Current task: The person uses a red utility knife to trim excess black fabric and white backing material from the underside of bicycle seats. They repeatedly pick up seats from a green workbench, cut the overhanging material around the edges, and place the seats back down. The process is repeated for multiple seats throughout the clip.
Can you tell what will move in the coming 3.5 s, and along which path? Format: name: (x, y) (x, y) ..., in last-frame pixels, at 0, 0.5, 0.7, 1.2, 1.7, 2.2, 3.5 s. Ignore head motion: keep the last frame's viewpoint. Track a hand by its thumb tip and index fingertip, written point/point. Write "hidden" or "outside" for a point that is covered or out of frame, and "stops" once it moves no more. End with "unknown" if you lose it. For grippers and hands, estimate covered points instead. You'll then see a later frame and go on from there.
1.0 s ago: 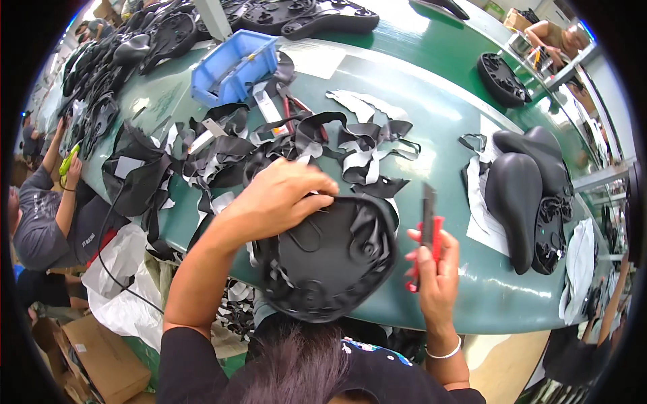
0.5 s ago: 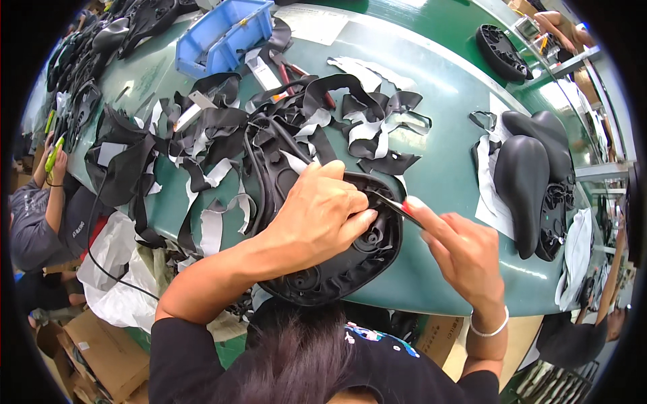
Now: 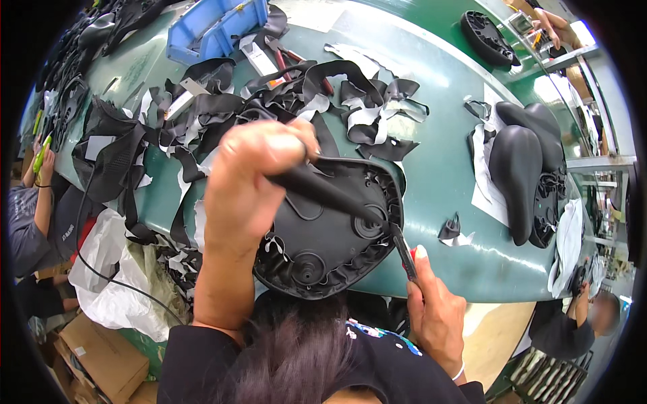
red utility knife: (406, 258) (408, 199) (415, 165) (414, 162) (439, 223) (431, 281) (384, 158)
black bicycle seat: (321, 224) (324, 192) (337, 182) (381, 222) (355, 227) (373, 251) outside
black fabric strip: (321, 190) (336, 137) (379, 119) (319, 190) (359, 169) (401, 109) hidden
bunch of black and white fabric scraps: (354, 101) (354, 101) (354, 101) (354, 101) (354, 101) (354, 101) (206, 216)
left hand: (291, 139)/(313, 160) (280, 68)/(276, 95) (365, 99)/(343, 98) (282, 168)/(311, 219) (343, 167)/(334, 150) outside/(359, 5) (224, 264)/(216, 243)
right hand: (413, 285)/(420, 245) (419, 228)/(421, 186) (425, 196)/(425, 154) (446, 174)/(422, 156) (456, 248)/(447, 210) (428, 303)/(439, 271) (366, 167)/(362, 147)

